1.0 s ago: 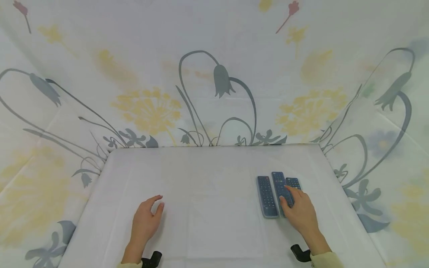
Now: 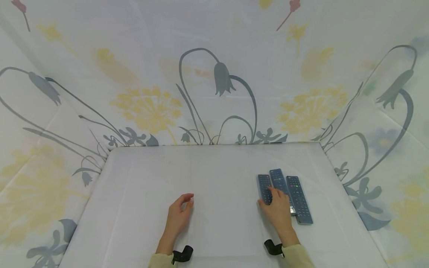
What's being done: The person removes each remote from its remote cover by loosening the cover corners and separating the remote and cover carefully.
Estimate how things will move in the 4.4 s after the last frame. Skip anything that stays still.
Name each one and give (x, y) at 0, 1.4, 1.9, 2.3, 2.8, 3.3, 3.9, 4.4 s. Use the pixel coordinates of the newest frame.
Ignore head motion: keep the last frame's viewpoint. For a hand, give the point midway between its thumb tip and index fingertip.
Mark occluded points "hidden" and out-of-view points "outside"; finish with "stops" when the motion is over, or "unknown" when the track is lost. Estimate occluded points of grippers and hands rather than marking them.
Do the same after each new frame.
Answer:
black remote control: (266, 194) (253, 196) (241, 201) (234, 206) (228, 210) (225, 202) stops
translucent blue remote cover: (266, 194) (253, 196) (241, 201) (234, 206) (228, 210) (225, 202) stops
left hand: (195, 197) (199, 200) (204, 198) (211, 194) (216, 196) (209, 195) (216, 204) (217, 206)
right hand: (266, 193) (256, 196) (244, 201) (237, 205) (232, 209) (238, 205) (240, 196) (236, 195)

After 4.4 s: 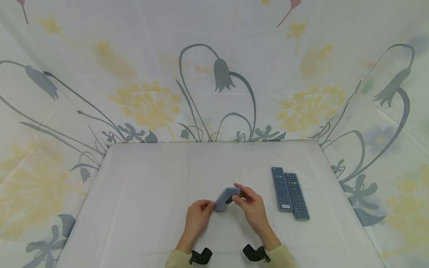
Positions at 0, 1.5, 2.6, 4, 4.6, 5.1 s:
left hand: (216, 202) (219, 193) (217, 196) (216, 196) (215, 192) (215, 188)
right hand: (235, 191) (226, 193) (226, 194) (227, 195) (227, 195) (224, 192)

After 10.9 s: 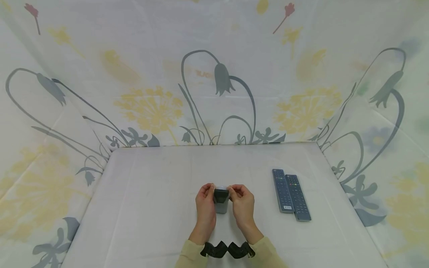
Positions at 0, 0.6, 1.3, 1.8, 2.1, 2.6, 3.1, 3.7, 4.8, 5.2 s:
left hand: (215, 184) (215, 184) (217, 190) (217, 192) (217, 194) (217, 194) (217, 193) (216, 196) stops
right hand: (231, 187) (229, 188) (232, 188) (230, 191) (230, 192) (230, 194) (230, 194) (230, 195) (231, 198) (230, 199)

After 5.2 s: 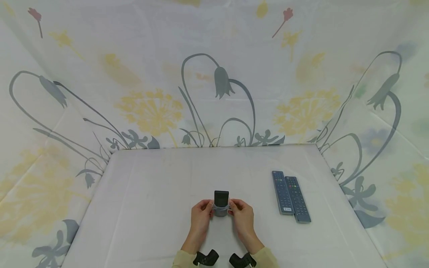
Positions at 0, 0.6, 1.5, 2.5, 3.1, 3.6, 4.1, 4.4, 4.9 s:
black remote control: (221, 203) (221, 202) (221, 203) (221, 201) (225, 201) (225, 198) (223, 194) (226, 196) (226, 197)
right hand: (231, 200) (231, 202) (231, 203) (230, 204) (232, 201) (230, 201) (232, 195) (233, 191) (235, 190)

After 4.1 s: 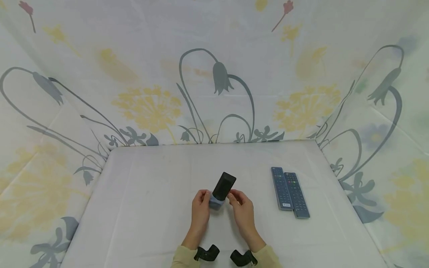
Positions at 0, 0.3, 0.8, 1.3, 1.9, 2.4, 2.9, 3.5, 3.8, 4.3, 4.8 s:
translucent blue remote cover: (217, 203) (216, 204) (215, 203) (212, 200) (212, 202) (212, 203) (211, 202) (212, 201) (211, 197) (212, 194) (209, 192)
right hand: (231, 192) (232, 188) (234, 187) (239, 184) (238, 184) (238, 188) (240, 187) (241, 187) (242, 187) (239, 192) (233, 201)

